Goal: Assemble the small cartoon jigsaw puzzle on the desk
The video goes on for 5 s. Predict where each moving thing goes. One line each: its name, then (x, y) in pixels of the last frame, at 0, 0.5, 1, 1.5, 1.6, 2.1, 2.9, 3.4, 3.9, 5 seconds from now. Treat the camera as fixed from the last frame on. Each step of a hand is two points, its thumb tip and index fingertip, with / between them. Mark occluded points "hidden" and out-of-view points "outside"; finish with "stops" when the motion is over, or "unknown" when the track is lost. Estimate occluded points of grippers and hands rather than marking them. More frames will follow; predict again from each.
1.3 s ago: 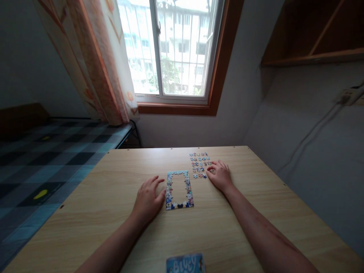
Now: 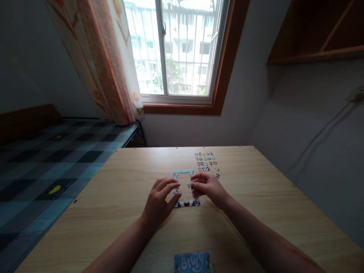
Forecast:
white and dark puzzle piece: (190, 185) (186, 194) (186, 195) (185, 195) (185, 194) (186, 195) (187, 193) (188, 192) (188, 194) (194, 197)
left hand: (179, 192)/(180, 186) (183, 197)/(186, 192) (182, 197)/(183, 195) (183, 198)/(184, 196) (184, 198)/(184, 196) (184, 197)/(184, 196) (188, 202)/(185, 197) (185, 197)/(185, 192) (187, 197)/(187, 194) (194, 199)/(193, 200)
right hand: (191, 183)/(192, 180) (186, 193)/(186, 189) (188, 189)/(185, 187) (185, 196)/(184, 186) (186, 195)/(184, 185) (187, 194)/(186, 183) (188, 194)/(182, 190) (187, 195)/(189, 191) (187, 199)/(191, 195) (201, 194)/(196, 194)

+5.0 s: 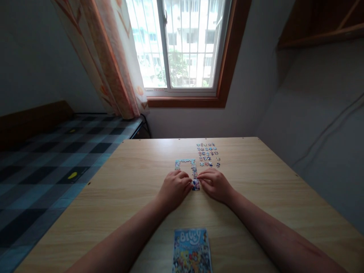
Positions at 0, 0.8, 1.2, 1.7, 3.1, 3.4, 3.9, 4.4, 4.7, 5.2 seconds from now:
left hand: (193, 184)/(192, 186) (191, 185)/(192, 187) (190, 185)/(191, 187) (191, 185)/(191, 187) (186, 182)/(190, 181) (177, 173)/(182, 171) (185, 176)/(180, 164) (169, 165)/(166, 159) stops
right hand: (200, 180)/(195, 180) (200, 184)/(194, 187) (199, 185)/(194, 187) (199, 186)/(194, 187) (197, 186)/(193, 187) (201, 181)/(194, 179) (196, 187)/(190, 181) (223, 160)/(220, 152) (217, 165)/(214, 154) (215, 168)/(211, 159)

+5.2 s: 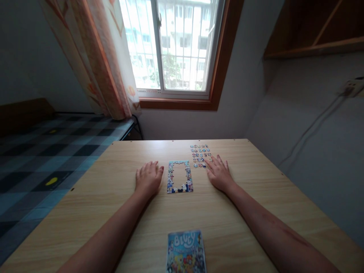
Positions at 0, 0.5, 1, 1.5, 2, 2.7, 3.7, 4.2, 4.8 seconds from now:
right hand: (209, 170)/(205, 161) (207, 170)/(205, 160) (206, 171)/(206, 169) (206, 170)/(206, 170) (208, 168)/(205, 165) stops

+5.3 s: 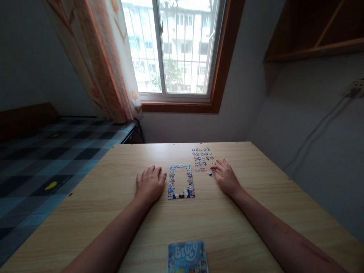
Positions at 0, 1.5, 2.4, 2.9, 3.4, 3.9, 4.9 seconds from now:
right hand: (216, 173)/(210, 169) (214, 175)/(207, 174) (218, 171)/(211, 163) (222, 171)/(215, 162) (214, 175)/(206, 170) stops

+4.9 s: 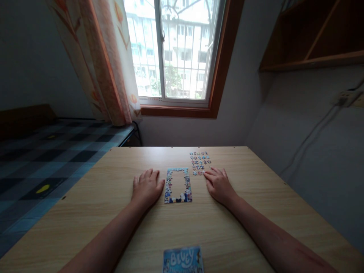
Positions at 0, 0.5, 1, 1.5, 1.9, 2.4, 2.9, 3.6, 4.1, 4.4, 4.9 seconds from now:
left hand: (161, 179)/(158, 172) (161, 179)/(158, 173) (163, 179)/(159, 173) (165, 178)/(161, 173) (163, 177)/(160, 174) (161, 177)/(160, 175) (150, 161)/(144, 156) (144, 150)/(136, 146) stops
right hand: (208, 181)/(201, 175) (208, 181)/(201, 175) (210, 179)/(204, 171) (215, 176)/(209, 172) (217, 175)/(211, 172) (228, 172)/(224, 164) (223, 162)/(223, 155) (215, 150)/(217, 147) (203, 157)/(202, 155) stops

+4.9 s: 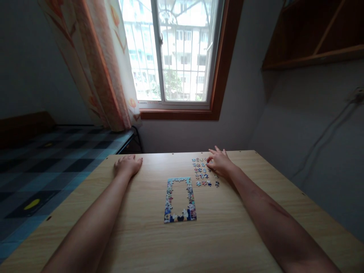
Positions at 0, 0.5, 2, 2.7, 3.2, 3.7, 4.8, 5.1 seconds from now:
turquoise puzzle piece: (207, 164) (207, 163) (182, 211) stops
left hand: (141, 157)/(134, 156) (141, 158)/(134, 156) (171, 203)/(163, 184) (177, 213)/(169, 187) (177, 213)/(169, 189) (176, 214)/(170, 188) (168, 212)/(177, 200) (167, 218)/(183, 212)
right hand: (207, 165)/(207, 164) (208, 165)/(208, 163) (184, 212)/(182, 207) (184, 212)/(180, 204) (186, 211)/(180, 207) (183, 213)/(179, 208) (188, 167)/(185, 167) (217, 149)/(213, 147)

